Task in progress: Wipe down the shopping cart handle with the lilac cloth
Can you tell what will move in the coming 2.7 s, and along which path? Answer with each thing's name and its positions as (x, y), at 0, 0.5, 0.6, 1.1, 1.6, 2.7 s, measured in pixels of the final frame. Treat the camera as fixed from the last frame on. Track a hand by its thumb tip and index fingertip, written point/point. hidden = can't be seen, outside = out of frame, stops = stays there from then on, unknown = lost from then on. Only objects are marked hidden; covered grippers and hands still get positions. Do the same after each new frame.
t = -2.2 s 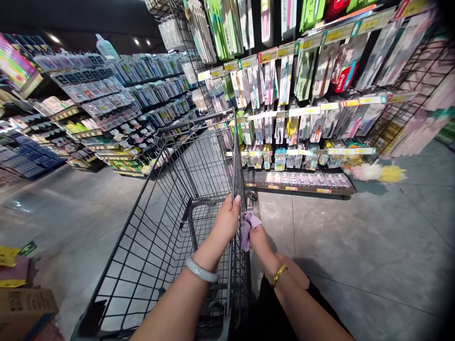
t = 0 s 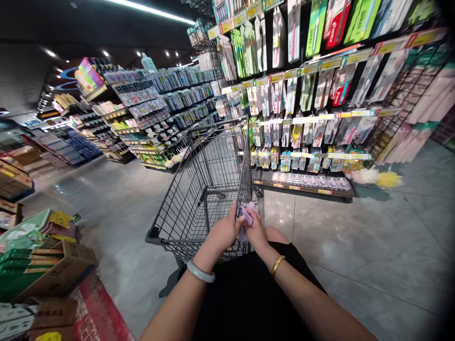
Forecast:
lilac cloth: (247, 216) (245, 216) (247, 235) (245, 234) (242, 229) (237, 219)
dark wire shopping cart: (211, 194) (209, 199) (209, 199) (207, 202) (207, 206) (207, 198)
left hand: (243, 217)/(233, 203) (241, 215)/(235, 204) (240, 216)/(235, 204) (236, 213)/(234, 207) (230, 210)/(228, 204) (211, 224)/(203, 237)
right hand: (243, 221)/(244, 211) (241, 222)/(244, 211) (242, 234)/(244, 223) (239, 233)/(240, 221) (236, 232)/(238, 215) (246, 228)/(232, 223)

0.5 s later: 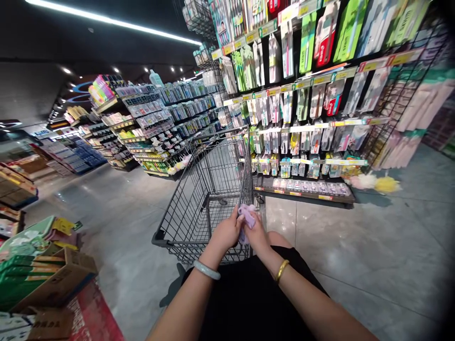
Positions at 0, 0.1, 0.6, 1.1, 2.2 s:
lilac cloth: (247, 218) (249, 237) (247, 235) (243, 228) (239, 220)
left hand: (242, 216)/(237, 205) (242, 216)/(237, 205) (239, 213)/(236, 208) (233, 210)/(231, 206) (215, 224)/(207, 238)
right hand: (243, 224)/(245, 213) (244, 235)/(246, 225) (241, 233)/(242, 222) (239, 231)/(240, 216) (248, 228)/(235, 223)

